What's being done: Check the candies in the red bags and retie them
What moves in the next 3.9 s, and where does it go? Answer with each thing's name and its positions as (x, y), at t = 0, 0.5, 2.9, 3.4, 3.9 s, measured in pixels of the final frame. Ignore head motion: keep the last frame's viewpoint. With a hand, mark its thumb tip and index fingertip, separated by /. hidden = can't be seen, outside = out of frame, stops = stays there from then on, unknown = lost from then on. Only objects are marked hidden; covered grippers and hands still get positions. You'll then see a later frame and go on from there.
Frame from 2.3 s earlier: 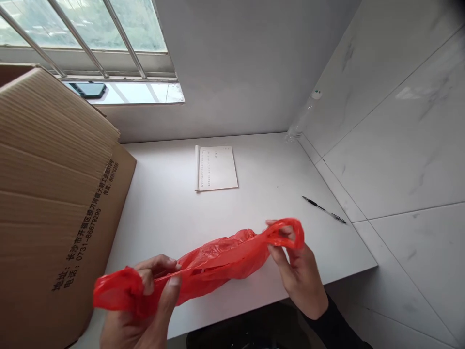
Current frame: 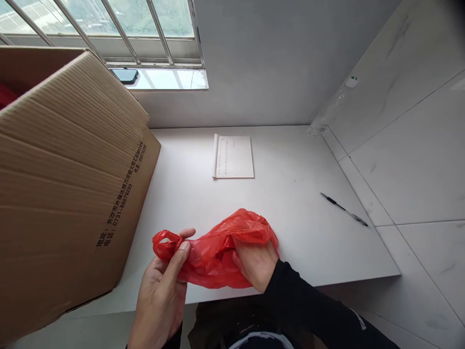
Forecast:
red plastic bag of candies: (224, 250) (231, 246) (236, 247) (234, 245) (227, 249)
left hand: (192, 244)/(192, 232) (217, 250)/(209, 244) (214, 248)/(212, 243) (210, 246)/(207, 239) (207, 244)/(205, 238)

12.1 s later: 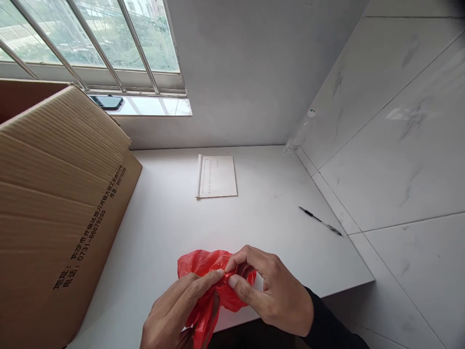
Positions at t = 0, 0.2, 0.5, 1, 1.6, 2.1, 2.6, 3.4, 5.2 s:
red plastic bag of candies: (214, 278) (214, 279) (213, 279) (213, 279) (214, 278) (214, 280) (211, 287) (200, 296) (216, 298)
right hand: (232, 282)/(227, 276) (232, 283)/(226, 277) (231, 283)/(226, 277) (232, 282)/(226, 277) (231, 281)/(226, 276) (234, 288)/(224, 254) (274, 261)/(264, 244) (226, 287)/(212, 270) (256, 290)/(243, 283)

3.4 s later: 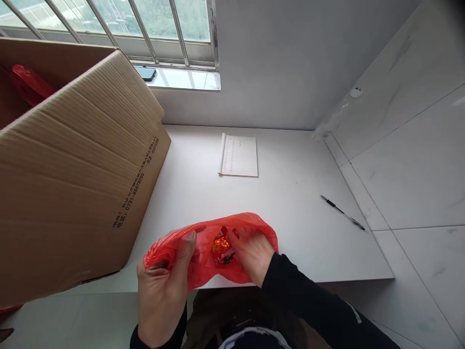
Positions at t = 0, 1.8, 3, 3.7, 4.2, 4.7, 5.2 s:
red plastic bag of candies: (222, 249) (238, 252) (240, 250) (250, 243) (227, 235) (226, 240) (234, 241)
left hand: (195, 237)/(192, 258) (215, 247)/(217, 234) (198, 246)/(210, 249) (184, 223)/(198, 247) (266, 257)/(267, 246) (235, 234)/(244, 239) (234, 249)/(251, 245)
right hand: (241, 249)/(230, 234) (271, 255)/(259, 247) (281, 254)/(268, 250) (305, 235)/(294, 223) (258, 248)/(237, 236) (263, 238)/(253, 243) (251, 225)/(231, 211)

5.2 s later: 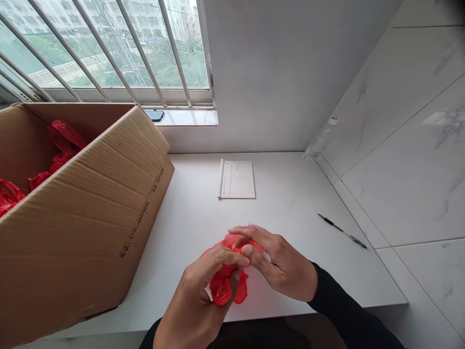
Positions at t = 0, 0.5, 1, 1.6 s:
left hand: (235, 275)/(249, 270) (215, 267)/(216, 270) (208, 289)/(213, 295) (223, 285)/(218, 257)
right hand: (248, 249)/(231, 237) (238, 266)/(227, 250) (251, 264)/(248, 267) (247, 266)/(246, 249)

